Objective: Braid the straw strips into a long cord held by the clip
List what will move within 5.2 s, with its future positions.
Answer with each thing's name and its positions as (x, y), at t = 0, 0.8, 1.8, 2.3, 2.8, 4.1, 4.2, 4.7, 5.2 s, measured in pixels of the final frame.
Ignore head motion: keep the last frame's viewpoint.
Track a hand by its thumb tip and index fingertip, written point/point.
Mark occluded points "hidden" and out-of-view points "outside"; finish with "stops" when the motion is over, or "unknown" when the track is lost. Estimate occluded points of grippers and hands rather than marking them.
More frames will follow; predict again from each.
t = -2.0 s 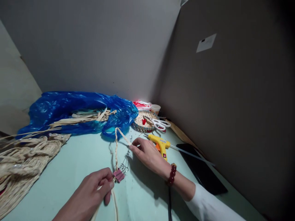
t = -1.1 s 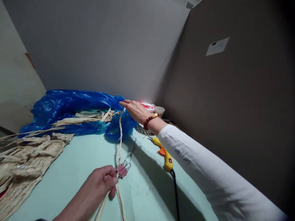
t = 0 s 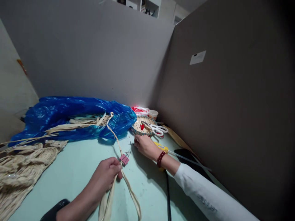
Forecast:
braided straw cord with loose strips: (120, 151) (123, 146) (120, 150) (120, 150) (120, 150) (122, 147) (122, 147) (120, 155) (118, 160)
pink binder clip: (124, 159) (125, 153) (123, 157) (124, 157) (124, 157) (125, 152) (125, 152) (123, 162) (122, 167)
left hand: (124, 164)/(119, 170) (124, 159)/(122, 163) (122, 163)/(119, 168) (123, 163)/(119, 167) (124, 161)/(119, 168) (126, 157)/(121, 162) (126, 158)/(121, 164) (124, 167)/(118, 175) (123, 173)/(117, 183)
right hand: (139, 143)/(136, 145) (132, 140)/(130, 141) (132, 141)/(129, 142) (133, 144)/(128, 143) (133, 144)/(130, 145) (134, 141)/(131, 142) (134, 142)/(131, 142) (135, 146)/(132, 146) (136, 155)/(132, 155)

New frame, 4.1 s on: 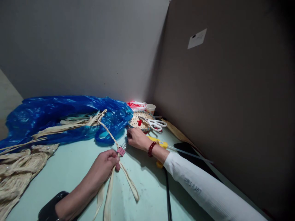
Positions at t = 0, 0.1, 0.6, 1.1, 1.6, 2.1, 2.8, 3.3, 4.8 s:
braided straw cord with loose strips: (117, 146) (117, 146) (114, 155) (112, 161) (110, 167) (113, 172) (124, 140) (122, 139) (125, 150)
pink binder clip: (121, 151) (121, 152) (119, 163) (117, 169) (116, 173) (120, 179) (127, 142) (126, 144) (129, 143)
left hand: (123, 157)/(118, 163) (123, 157)/(117, 164) (120, 169)/(114, 178) (118, 176)/(113, 186) (118, 180)/(114, 187) (123, 184)/(119, 193) (128, 147)/(127, 152) (128, 149)/(126, 156) (124, 152)/(125, 160)
right hand: (131, 139)/(128, 140) (131, 139)/(128, 140) (132, 143)/(129, 143) (133, 154)/(128, 154) (118, 188)/(122, 188) (124, 165)/(122, 162) (131, 135)/(130, 140) (130, 137)/(128, 142) (131, 153)/(129, 156)

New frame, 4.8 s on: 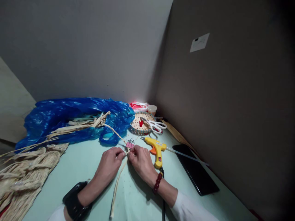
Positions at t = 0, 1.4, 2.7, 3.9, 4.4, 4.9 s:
left hand: (125, 153)/(126, 160) (129, 155)/(127, 161) (131, 152)/(129, 160) (134, 167)/(137, 172) (133, 154)/(132, 156) (132, 154)/(129, 157)
right hand: (131, 154)/(130, 157) (134, 157)/(131, 161) (132, 150)/(132, 157) (134, 156)/(133, 165) (133, 155)/(131, 164) (134, 159)/(131, 169)

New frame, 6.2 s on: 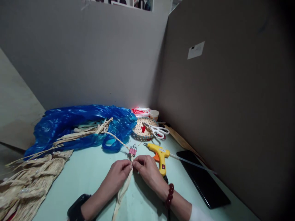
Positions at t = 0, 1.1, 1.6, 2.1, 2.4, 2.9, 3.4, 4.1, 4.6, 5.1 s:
left hand: (134, 165)/(131, 173) (133, 165)/(129, 175) (137, 163)/(129, 168) (133, 166)/(128, 174) (133, 168)/(127, 170) (132, 169)/(127, 179) (132, 175)/(131, 186) (134, 163)/(134, 159) (132, 166)/(130, 173) (133, 165)/(130, 173)
right hand: (134, 162)/(133, 170) (136, 167)/(132, 173) (137, 168)/(132, 172) (135, 178)/(133, 180) (129, 183)/(130, 184) (133, 166)/(134, 177) (136, 170)/(142, 176) (135, 168)/(130, 179) (135, 169)/(134, 181) (138, 171)/(138, 180)

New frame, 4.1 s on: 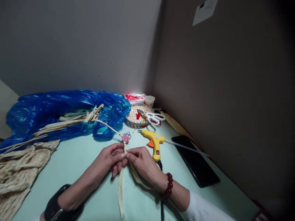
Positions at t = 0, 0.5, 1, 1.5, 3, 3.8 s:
left hand: (127, 151)/(127, 147) (125, 154)/(123, 160) (126, 153)/(123, 160) (126, 153)/(122, 162) (125, 154)/(122, 162) (129, 158)/(121, 165)
right hand: (128, 156)/(123, 167) (129, 157)/(127, 168) (131, 158)/(132, 167) (123, 172)/(120, 170) (129, 156)/(124, 165) (134, 163)/(133, 168)

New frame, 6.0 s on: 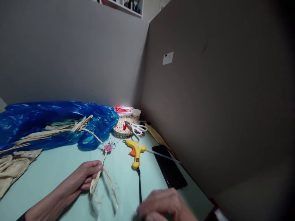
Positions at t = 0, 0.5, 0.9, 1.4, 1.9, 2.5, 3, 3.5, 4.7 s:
left hand: (108, 163)/(99, 172) (109, 164)/(104, 172) (105, 166)/(103, 180) (106, 184)/(110, 189) (111, 162)/(110, 167) (109, 164)/(106, 171) (109, 162)/(105, 170) (108, 167)/(101, 182) (108, 178)/(105, 190)
right hand: (148, 212)/(141, 210) (107, 163)/(105, 168) (110, 163)/(109, 171) (111, 166)/(107, 172) (108, 164)/(105, 168) (114, 167)/(113, 175) (103, 175)/(106, 177) (109, 164)/(107, 174) (107, 164)/(106, 172)

